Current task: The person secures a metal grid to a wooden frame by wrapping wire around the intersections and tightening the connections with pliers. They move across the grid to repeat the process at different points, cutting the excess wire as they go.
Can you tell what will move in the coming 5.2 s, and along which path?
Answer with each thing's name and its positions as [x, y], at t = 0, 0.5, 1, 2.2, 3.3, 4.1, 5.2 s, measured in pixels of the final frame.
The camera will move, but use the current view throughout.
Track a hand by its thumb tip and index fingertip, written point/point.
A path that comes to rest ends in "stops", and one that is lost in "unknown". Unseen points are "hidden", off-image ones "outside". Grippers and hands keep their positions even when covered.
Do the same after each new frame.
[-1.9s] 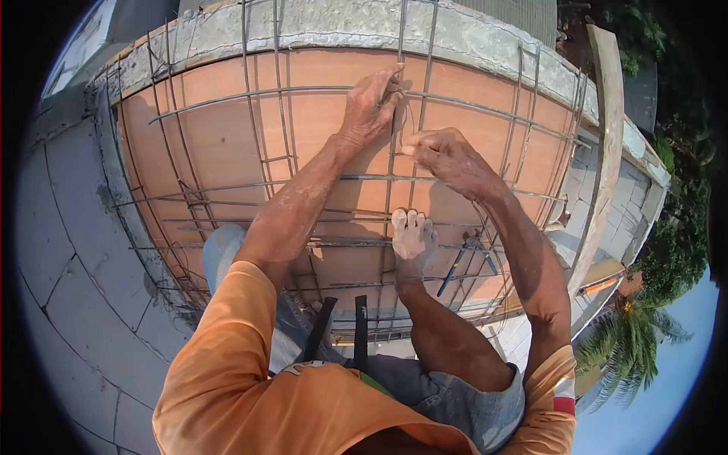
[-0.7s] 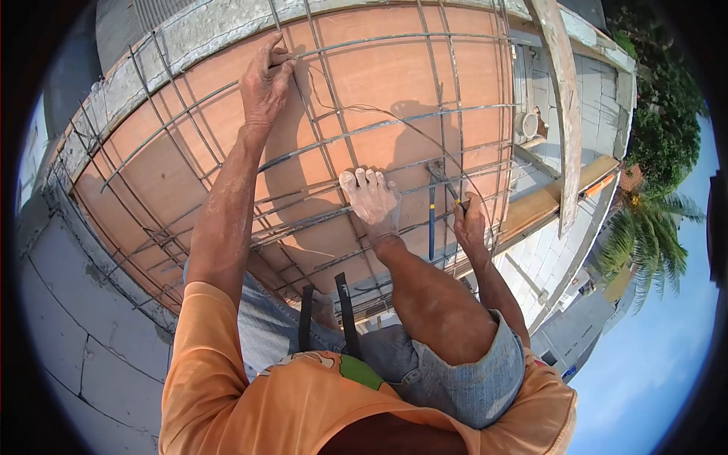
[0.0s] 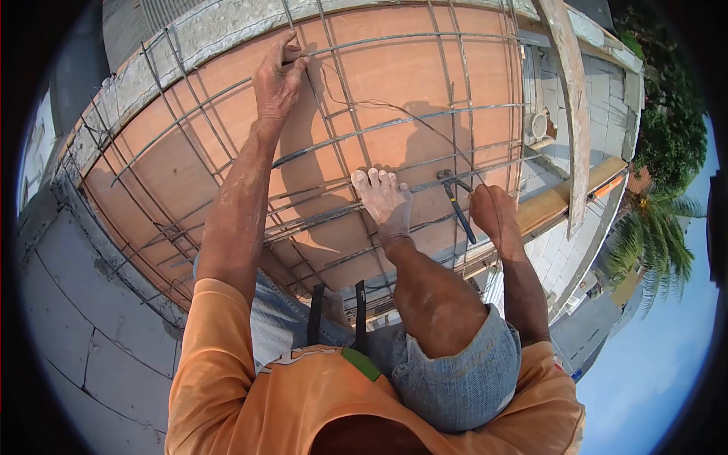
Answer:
blue-handled pliers: [458, 200] [452, 198] [474, 178] [376, 33] [184, 112] [195, 76] [414, 32]
thin tie wire: [412, 116] [407, 111] [409, 117] [366, 108] [334, 105] [433, 182] [433, 182]
left hand: [305, 56]/[293, 33] [306, 52]/[292, 30] [306, 53]/[292, 31] [295, 60]/[281, 31] [296, 64]/[274, 32] [343, 55]/[350, 51] [336, 48]/[350, 50]
right hand: [474, 199]/[479, 199] [470, 203]/[473, 211] [492, 172]/[496, 177] [504, 86]/[496, 74] [380, 70]/[377, 61] [372, 104]/[399, 87] [388, 132]/[395, 127]

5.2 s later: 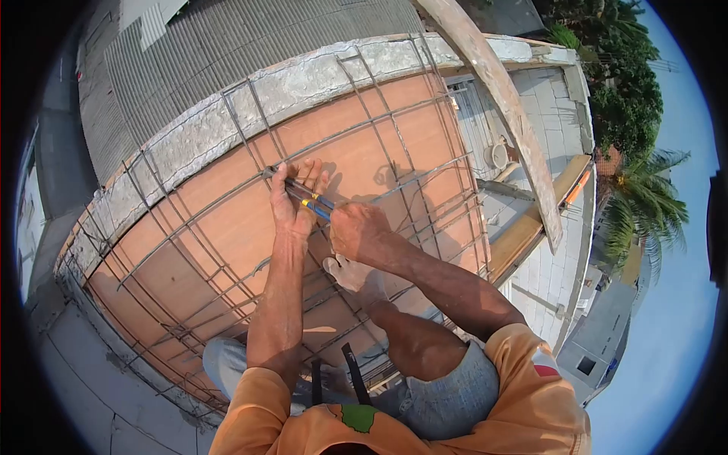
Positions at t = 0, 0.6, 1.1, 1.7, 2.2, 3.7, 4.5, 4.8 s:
blue-handled pliers: [306, 198] [310, 207] [307, 206] [313, 209] [309, 210] [302, 209] [315, 211] [315, 208]
left hand: [283, 162]/[294, 162] [295, 164]/[298, 173] [295, 162]/[299, 170] [299, 162]/[306, 171] [296, 162]/[302, 173] [287, 172]/[304, 177] [301, 170]/[308, 170] [300, 169]/[305, 171]
right hand: [340, 228]/[346, 221] [386, 163]/[383, 170] [416, 89]/[412, 97] [403, 96]/[401, 104] [410, 96]/[404, 107] [334, 236]/[310, 243] [438, 231]/[437, 205] [346, 254]/[357, 204]

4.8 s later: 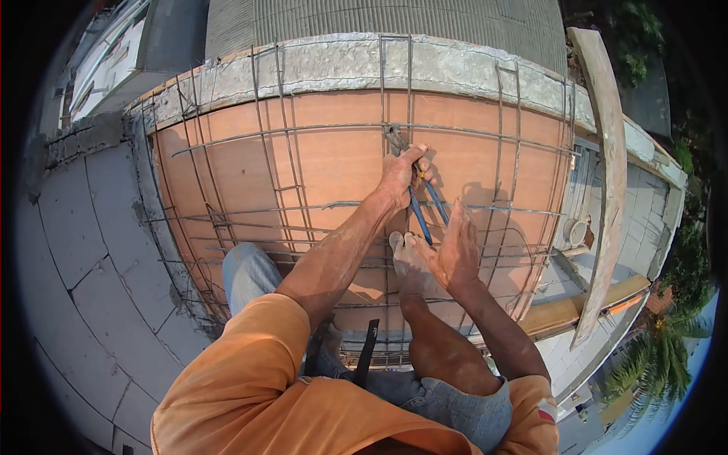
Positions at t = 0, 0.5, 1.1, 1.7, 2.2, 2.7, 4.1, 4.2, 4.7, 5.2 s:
blue-handled pliers: [417, 183] [417, 178] [423, 161] [413, 173] [410, 189] [432, 188] [487, 228] stops
thin tie wire: [438, 222] [438, 222] [438, 222] [438, 222] [438, 222] [453, 270] [441, 206] [475, 218] [534, 259] [547, 265]
left hand: [424, 141]/[427, 146] [410, 134]/[423, 148] [420, 143]/[419, 155] [413, 149]/[415, 152] [419, 128]/[422, 155] [436, 167]/[438, 158] [428, 137]/[446, 135] [466, 138]/[485, 140] [564, 209]/[565, 214] [513, 163]/[507, 140]
right hand: [423, 238]/[458, 202] [417, 216]/[415, 216] [411, 211]/[425, 198] [406, 215]/[414, 207] [413, 203]/[403, 211] [434, 223]/[431, 217] [475, 275]/[487, 261] [470, 274]/[482, 261] [580, 218]/[569, 221] [588, 228]/[580, 231]

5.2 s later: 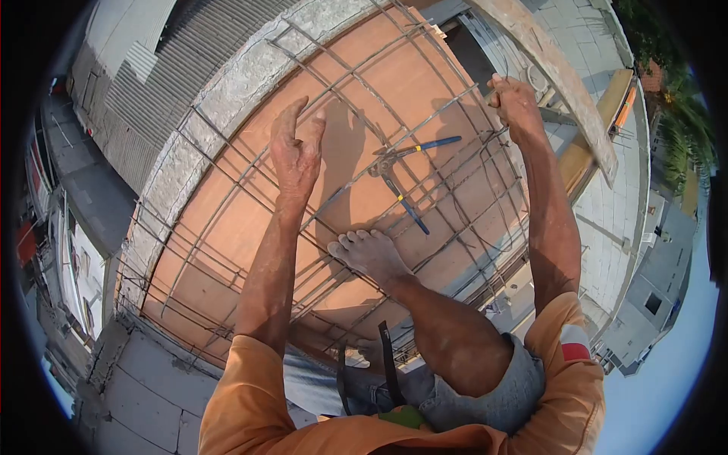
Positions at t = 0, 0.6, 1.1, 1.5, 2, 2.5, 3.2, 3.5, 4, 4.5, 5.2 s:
thin tie wire: [491, 154] [492, 174] [484, 165] hidden hidden hidden [465, 142] [486, 129] [493, 135] hidden hidden
left hand: [329, 115]/[311, 100] [302, 238]/[280, 212] [295, 237]/[277, 212] [293, 243]/[275, 219] [292, 243]/[277, 217] [292, 245]/[277, 221] [252, 317]/[248, 309] [237, 309]/[234, 301] [199, 311]/[195, 311] [166, 324]/[166, 332] [170, 316]/[165, 321]
right hand: [499, 79]/[496, 89] [499, 149]/[504, 148] [491, 148]/[500, 150] [362, 213]/[367, 210] [322, 251]/[326, 249] [331, 249]/[335, 244] [402, 170]/[407, 167] [473, 147]/[479, 147] [396, 247]/[396, 245] [382, 207]/[385, 195] [535, 82]/[538, 72]

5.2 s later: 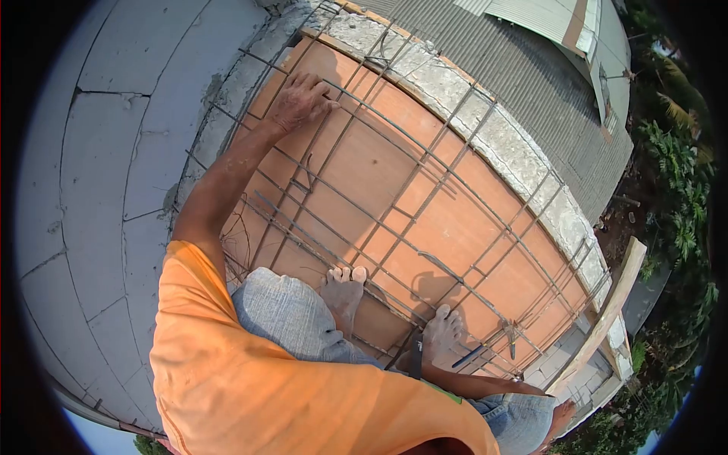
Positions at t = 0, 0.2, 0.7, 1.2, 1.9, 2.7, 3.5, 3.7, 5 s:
thin tie wire: hidden hidden [567, 284] [530, 284] [461, 266] [446, 254] [435, 242] [434, 237] [438, 241]
left hand: [337, 103]/[325, 91] [338, 105]/[328, 98] [335, 92]/[326, 102] [326, 87]/[330, 91] [325, 84]/[329, 86] [327, 85]/[330, 87] [452, 154]/[453, 144] [450, 157]/[447, 149] [451, 157]/[444, 157]
right hand: [571, 392]/[573, 391] [583, 369]/[584, 367] [582, 287]/[586, 280] [532, 255]/[535, 251] [451, 231]/[456, 247] [451, 195]/[448, 198] [451, 181]/[449, 181] [451, 179]/[453, 180] [448, 181]/[446, 188]

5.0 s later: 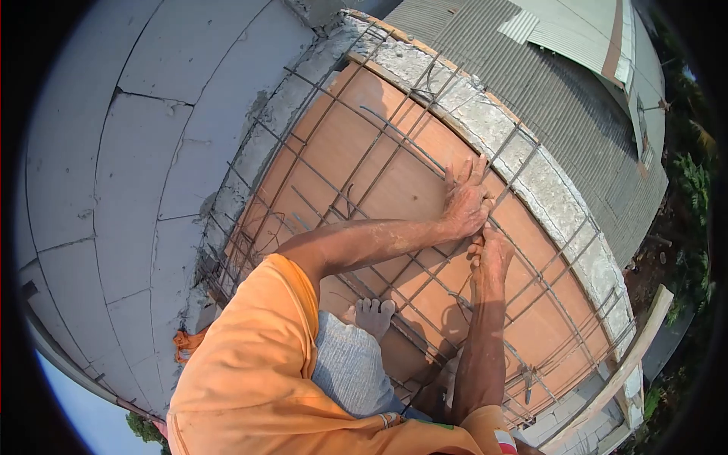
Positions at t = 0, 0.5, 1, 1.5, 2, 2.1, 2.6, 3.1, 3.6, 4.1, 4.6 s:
thin tie wire: [469, 284] [465, 283] [471, 288] [481, 277] [478, 278] [479, 272] [512, 280] [492, 301] [499, 288] [495, 290] [493, 295]
left hand: [490, 199]/[484, 199] [490, 193]/[488, 191] [495, 205]/[495, 201] [486, 225]/[493, 206] [487, 217]/[493, 209] stops
right hand: [486, 224]/[483, 231] [485, 219]/[483, 228] [489, 231]/[483, 234] [495, 222]/[488, 224] [488, 222]/[491, 234] [485, 224]/[491, 234] [516, 214]/[515, 219] [486, 231]/[486, 236] [514, 247]/[505, 252] [482, 353]/[488, 331] [494, 376]/[491, 364]

